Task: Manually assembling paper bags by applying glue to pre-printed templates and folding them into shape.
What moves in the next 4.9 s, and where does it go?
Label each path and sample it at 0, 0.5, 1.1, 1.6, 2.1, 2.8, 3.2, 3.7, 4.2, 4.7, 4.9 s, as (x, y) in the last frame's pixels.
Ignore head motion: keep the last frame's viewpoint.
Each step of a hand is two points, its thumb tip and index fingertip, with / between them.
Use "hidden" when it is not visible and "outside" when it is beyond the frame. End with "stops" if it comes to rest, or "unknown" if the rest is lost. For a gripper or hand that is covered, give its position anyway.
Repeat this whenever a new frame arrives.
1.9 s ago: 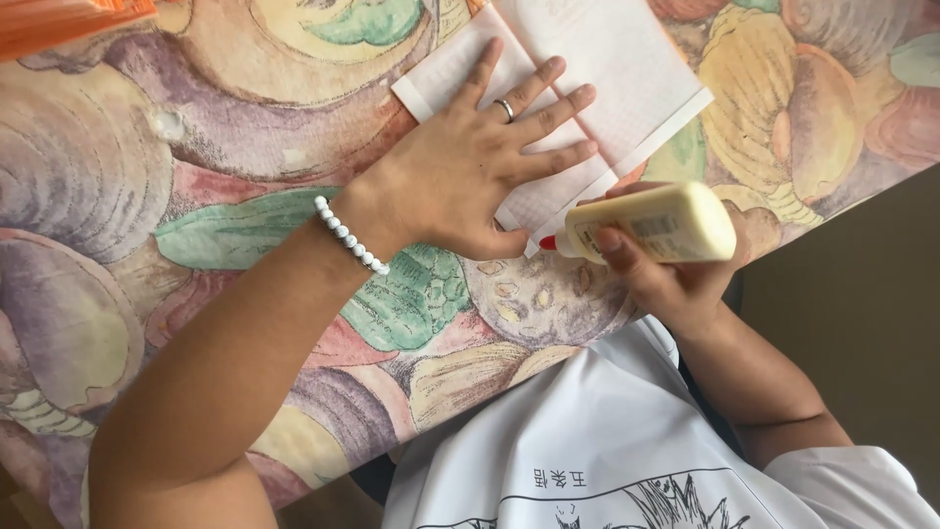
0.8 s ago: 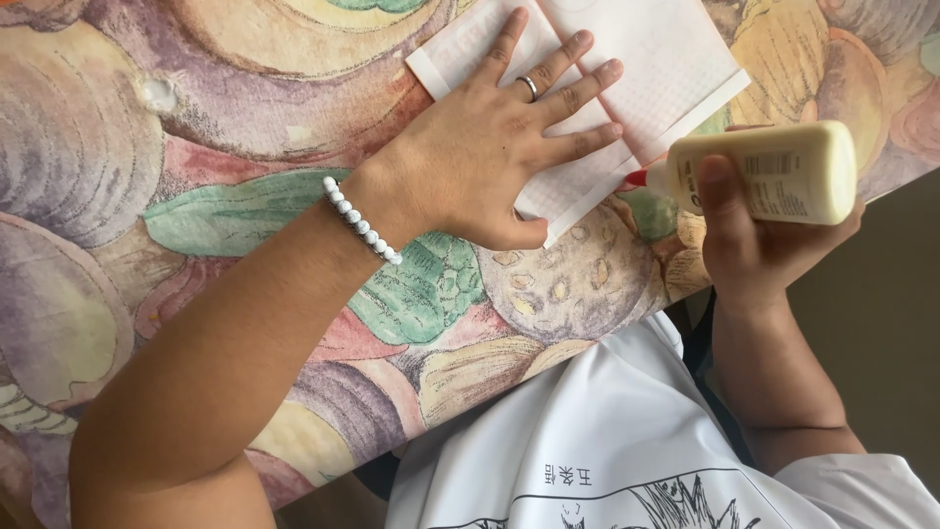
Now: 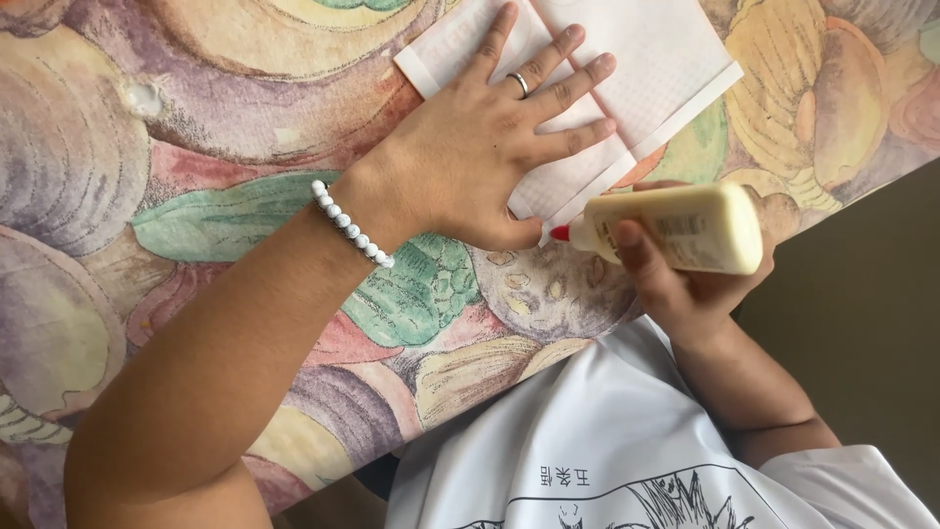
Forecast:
glue bottle with red nozzle: (664, 228) (706, 201) (845, 107) (923, 112) (895, 208) (788, 219) (761, 225) (773, 217) (830, 198) (887, 175) (872, 173)
orange and white paper bag template: (582, 73) (583, 74) (588, 74) (596, 88) (650, 75) (634, 81) stops
left hand: (543, 228)/(611, 129) (545, 228)/(615, 128) (556, 230)/(612, 124) (621, 185)/(640, 100) (617, 222)/(655, 176) (624, 219)/(667, 167) (623, 219)/(664, 167) (618, 220)/(663, 168) stops
right hand: (634, 217)/(678, 201) (679, 183)/(699, 171) (863, 87)/(829, 96) outside/(879, 96) (841, 202)/(912, 179) (713, 215)/(811, 203) (698, 217)/(754, 198) (717, 204)/(762, 204) (787, 176)/(815, 175) (841, 148)/(891, 156) (838, 147)/(897, 166)

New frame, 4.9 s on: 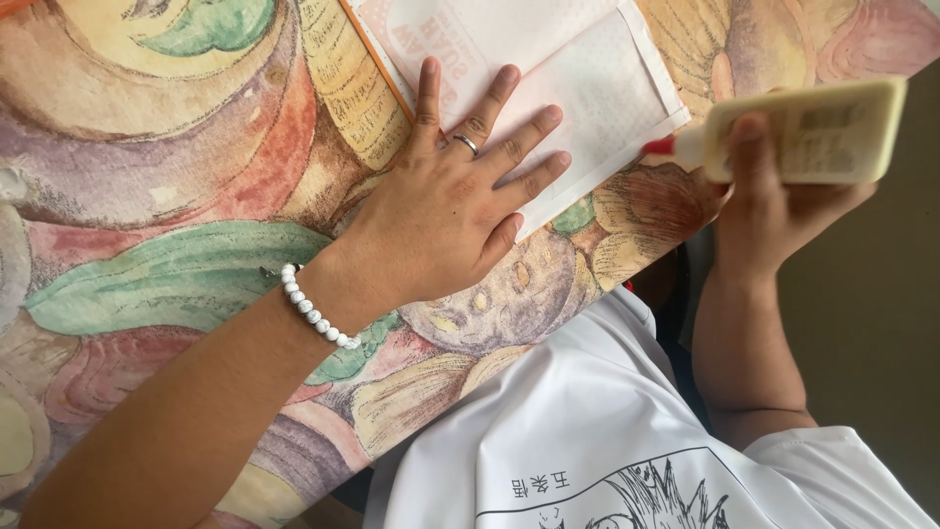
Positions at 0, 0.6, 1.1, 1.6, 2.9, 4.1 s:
glue bottle with red nozzle: (793, 134) (841, 109) (858, 35) (778, 2) outside outside
orange and white paper bag template: (519, 73) (516, 74) (521, 74) (522, 88) (570, 273) (612, 175)
left hand: (527, 218)/(570, 158) (527, 218)/(569, 158) (526, 218)/(567, 162) (508, 232)/(541, 200) (511, 214)/(518, 225) (553, 174)/(563, 143)
right hand: (756, 110)/(822, 121) (804, 95)/(869, 121) (842, 13)/(834, 49) outside (644, 239)/(646, 183) (649, 154)/outside

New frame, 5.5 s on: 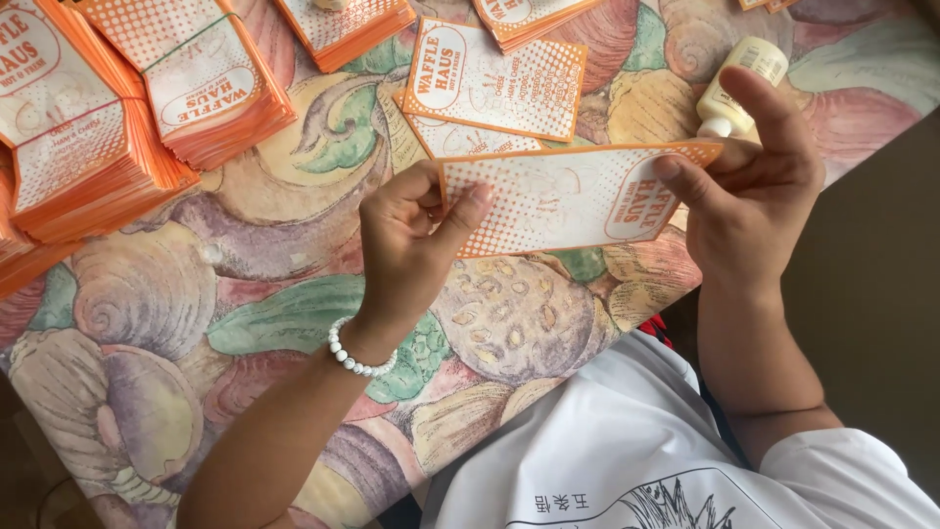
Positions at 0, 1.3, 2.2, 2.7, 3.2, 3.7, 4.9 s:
orange and white paper bag template: (570, 198) (590, 257) (571, 264) (581, 262) (584, 242) (739, 9) hidden
orange and white paper bag template: (495, 81) (495, 81) (495, 81) (495, 81) (495, 81) (495, 81) (460, 111)
left hand: (483, 188)/(456, 209) (531, 291)/(525, 231) (516, 357)/(519, 271) (515, 355)/(525, 282) (572, 419)/(599, 353) (517, 324)/(531, 290) (522, 257)/(513, 199)
right hand: (662, 163)/(733, 78) (615, 184)/(614, 160) (593, 231)/(604, 251) (680, 185)/(653, 174) (636, 308)/(677, 239) (804, 9)/outside (525, 134)/(551, 83)

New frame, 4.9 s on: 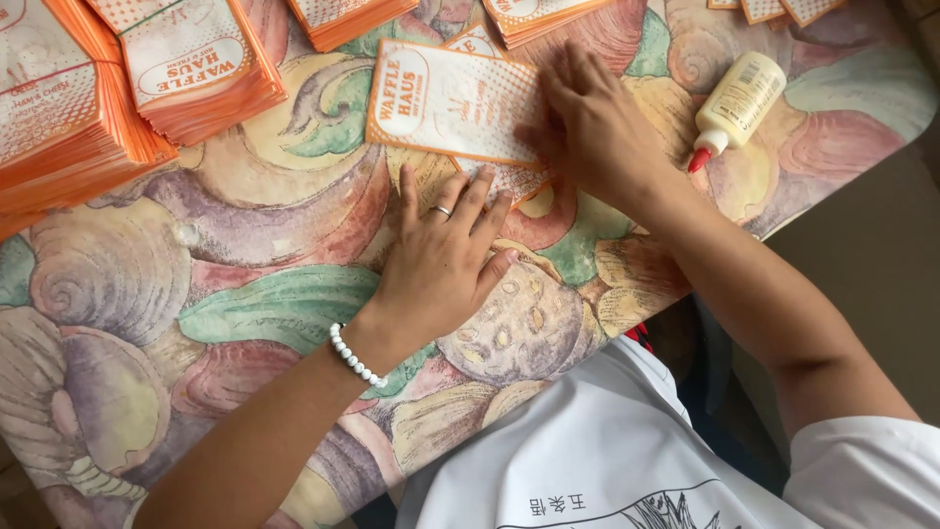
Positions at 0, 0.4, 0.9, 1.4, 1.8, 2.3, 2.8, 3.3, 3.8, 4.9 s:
glue bottle with red nozzle: (739, 103) (739, 103) (739, 103) (733, 97) (780, 196) (787, 229) (618, 249) (623, 269) (682, 206) (679, 211)
orange and white paper bag template: (460, 103) (519, 130) (525, 169) (540, 165) (540, 164) (532, 157) stops
left hand: (515, 256)/(509, 196) (489, 234)/(491, 209) (500, 266)/(507, 239) (495, 251)/(533, 209) (515, 265)/(536, 216) (514, 268)/(542, 219) (520, 275)/(542, 225) stops
right hand: (525, 132)/(554, 81) (574, 171)/(571, 162) (587, 236)/(588, 132) (723, 95)/(735, 85) (859, 205)/(741, 137) (801, 269)/(796, 209) (571, 277)/(589, 223) (575, 276)/(594, 251) (630, 206)/(664, 204) (630, 204)/(662, 202)

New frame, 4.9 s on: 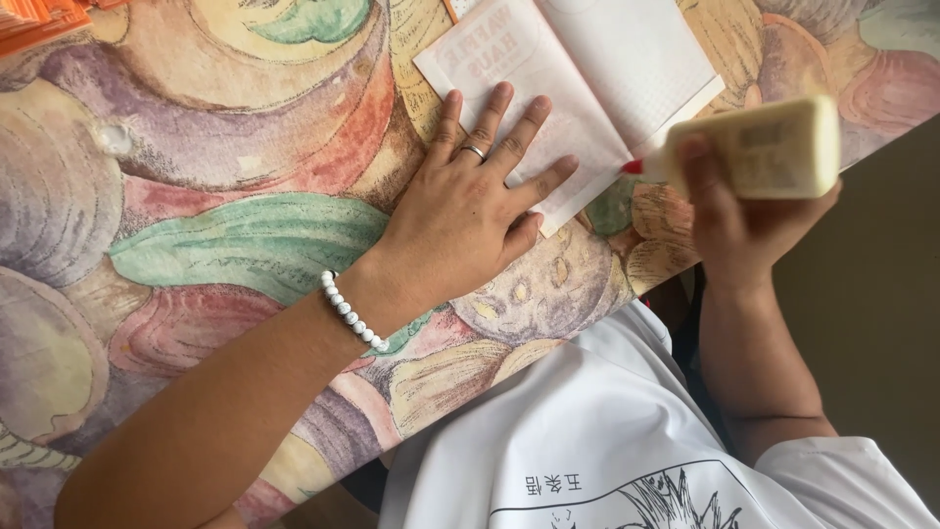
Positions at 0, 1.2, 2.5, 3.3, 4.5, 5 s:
glue bottle with red nozzle: (746, 151) (733, 156) outside (733, 208) (862, 136) (890, 126)
orange and white paper bag template: (576, 71) (577, 71) (600, 91) (599, 79) stops
left hand: (546, 219)/(577, 161) (543, 216)/(577, 161) (645, 186)/(647, 129) (602, 218)/(633, 162) (592, 214)/(633, 160) (594, 214)/(633, 160)
right hand: (690, 140)/(727, 140) (680, 153)/(710, 150) outside/(871, 94) (660, 209)/(697, 183) (787, 122)/(837, 120) (814, 110)/(864, 119)

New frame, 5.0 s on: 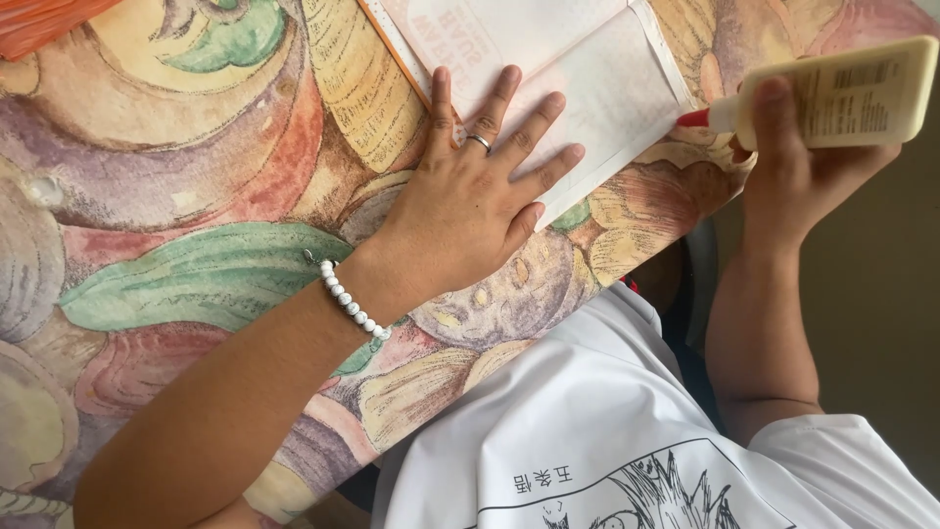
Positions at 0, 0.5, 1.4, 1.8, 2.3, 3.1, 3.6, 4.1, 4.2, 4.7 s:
glue bottle with red nozzle: (827, 98) (839, 92) (874, 54) (840, 14) (819, 16) stops
orange and white paper bag template: (535, 71) (529, 70) (531, 73) (536, 95) (540, 89) (540, 237) (571, 132) (565, 161) (560, 166) (558, 223)
left hand: (547, 212)/(583, 151) (546, 213)/(582, 152) (541, 214)/(576, 156) (487, 228)/(526, 204) (496, 234)/(515, 216) (493, 173)/(499, 220) (469, 130)/(479, 113) (504, 163)/(487, 67) (500, 150)/(500, 97) (475, 178)/(502, 135)
right hand: (766, 79)/(821, 82) (786, 79)/(863, 91) (830, 38)/(826, 50) (747, 12)/outside (606, 87)/outside (570, 212)/(550, 169) (871, 120)/outside (590, 118)/outside (585, 145)/outside (623, 127)/(723, 15)

